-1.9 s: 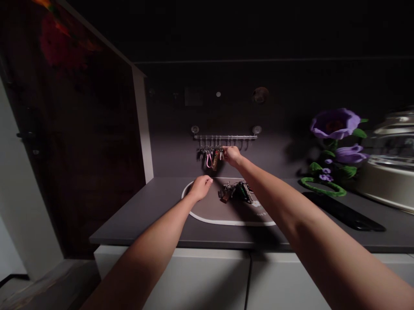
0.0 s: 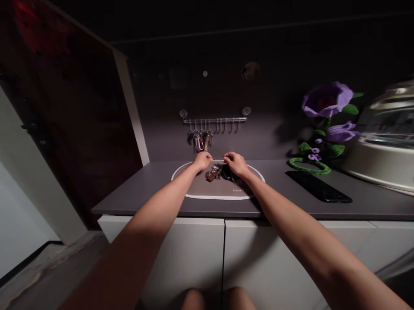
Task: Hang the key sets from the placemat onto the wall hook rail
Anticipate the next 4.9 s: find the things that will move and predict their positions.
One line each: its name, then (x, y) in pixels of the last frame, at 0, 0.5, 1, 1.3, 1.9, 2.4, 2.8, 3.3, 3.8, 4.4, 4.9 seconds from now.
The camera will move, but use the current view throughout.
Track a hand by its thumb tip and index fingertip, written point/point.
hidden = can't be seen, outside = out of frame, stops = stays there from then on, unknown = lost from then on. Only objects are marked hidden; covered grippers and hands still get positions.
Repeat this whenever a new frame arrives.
small silver key set: hidden hidden hidden (215, 171) (215, 167) (216, 162) (217, 158) (217, 158) (219, 158) (215, 139) (215, 135)
left hand: (211, 160)/(213, 161) (218, 165)/(217, 165) (215, 164)/(215, 166) (215, 164)/(214, 165) (214, 158)/(214, 158) (213, 154)/(214, 153) (215, 153)/(216, 151) (216, 153)/(217, 151) (220, 154)/(219, 153) (210, 148)/(210, 149) (209, 148)/(209, 149)
right hand: (225, 158)/(222, 157) (223, 160)/(220, 160) (222, 160)/(220, 160) (222, 160)/(220, 161) (222, 160)/(220, 161) (220, 158)/(218, 157) (220, 153)/(219, 152) (220, 153)/(220, 154) (221, 153)/(222, 154) (217, 135)/(218, 136) (220, 128)/(221, 128)

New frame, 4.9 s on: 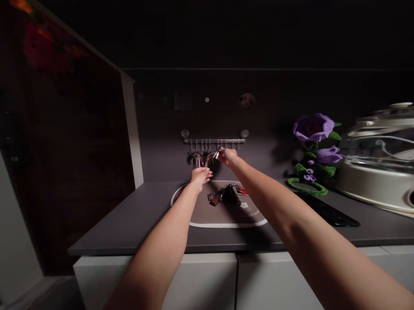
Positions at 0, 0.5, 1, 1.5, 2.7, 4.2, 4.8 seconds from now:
key set with black-headed key: hidden hidden hidden hidden (218, 195) (215, 186) (218, 180)
left hand: (210, 169)/(210, 169) (209, 169)/(209, 169) (208, 169)/(209, 169) (210, 173)/(211, 172) (219, 192)/(218, 193) (212, 177)/(214, 176) (215, 173)/(215, 172)
right hand: (221, 148)/(221, 148) (219, 151)/(220, 151) (219, 153)/(219, 154) (221, 159)/(220, 157) (225, 182)/(221, 181) (224, 183)/(219, 182) (222, 175)/(219, 174)

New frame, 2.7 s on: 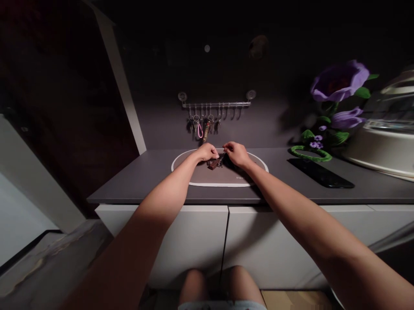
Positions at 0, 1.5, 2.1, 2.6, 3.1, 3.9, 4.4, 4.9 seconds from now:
key set with black-headed key: (218, 160) (215, 152) (218, 146) (219, 148) (221, 138) (224, 121) (222, 124) (223, 125)
left hand: (219, 158)/(218, 159) (213, 143)/(214, 142) (215, 139)/(215, 138) (216, 138)/(217, 137) (217, 134)/(217, 133) (217, 143)/(218, 142) stops
right hand: (225, 149)/(222, 147) (224, 149)/(220, 148) (222, 141)/(219, 140) (220, 141)/(219, 142) (224, 133)/(223, 135) (227, 113)/(227, 114) stops

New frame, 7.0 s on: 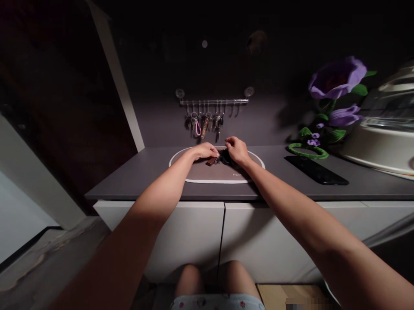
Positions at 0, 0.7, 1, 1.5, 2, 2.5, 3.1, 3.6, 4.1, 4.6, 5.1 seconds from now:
key set with brown leather fob: (212, 161) (210, 161) (209, 160) (210, 156) (210, 148) (210, 143) (211, 142) (211, 141) (219, 145) (223, 136) (228, 124)
left hand: (221, 157)/(217, 161) (218, 158)/(216, 159) (216, 155)/(215, 155) (214, 147)/(214, 147) (212, 136)/(211, 136) (208, 130)/(209, 130) (209, 130)/(210, 130) (208, 132)/(209, 132) (219, 141)/(219, 140) (221, 137)/(220, 138) (219, 136)/(218, 139)
right hand: (227, 143)/(224, 141) (228, 144)/(224, 143) (227, 144)/(223, 142) (226, 143)/(222, 142) (225, 143)/(221, 141) (222, 140)/(219, 138) (218, 141)/(217, 140) (223, 135)/(222, 136) (228, 130)/(227, 131) (231, 122)/(231, 127) (233, 109)/(233, 111)

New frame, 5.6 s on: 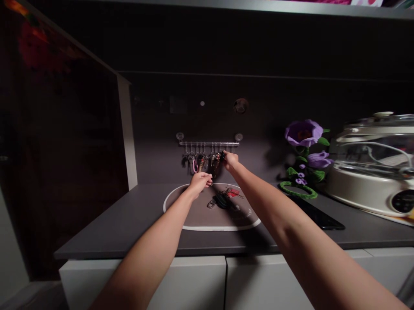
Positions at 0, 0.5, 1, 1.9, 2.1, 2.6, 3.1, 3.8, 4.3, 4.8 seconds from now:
key set with dark green car fob: (222, 200) (222, 200) (222, 200) (222, 200) (221, 204) (219, 201) (217, 197) (217, 190) (217, 188) (218, 187)
left hand: (212, 175)/(212, 178) (211, 175)/(211, 178) (216, 181)/(214, 183) (225, 198)/(216, 202) (224, 199)/(218, 201) (220, 196)/(215, 196) (218, 193)/(215, 189) (215, 185)/(214, 179) (214, 183)/(214, 176) (216, 181)/(213, 174)
right hand: (223, 151)/(224, 151) (222, 153)/(223, 155) (224, 160)/(225, 157) (223, 188)/(222, 186) (223, 188)/(222, 186) (223, 188)/(222, 186) (222, 186)/(222, 185) (221, 186)/(219, 185) (224, 184)/(223, 183) (225, 183)/(226, 180)

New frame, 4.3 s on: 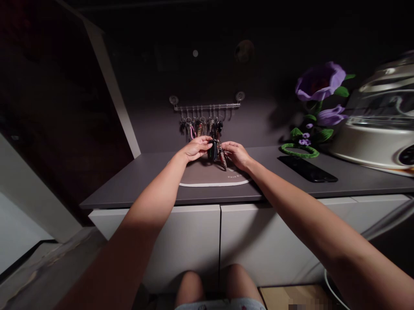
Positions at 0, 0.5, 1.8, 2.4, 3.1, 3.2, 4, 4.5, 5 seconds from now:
key set with dark green car fob: (215, 151) (216, 150) (225, 146) (228, 129) hidden hidden (228, 129) stops
left hand: (212, 146)/(212, 140) (214, 144)/(211, 138) (220, 141)/(217, 138) (216, 137)/(215, 143) (217, 138)/(216, 145) (217, 138)/(216, 145) (220, 144)/(217, 148) (222, 150)/(219, 151) (220, 153)/(219, 153)
right hand: (222, 146)/(222, 146) (223, 145)/(225, 143) (227, 127)/(227, 134) (234, 111)/(234, 118) unknown

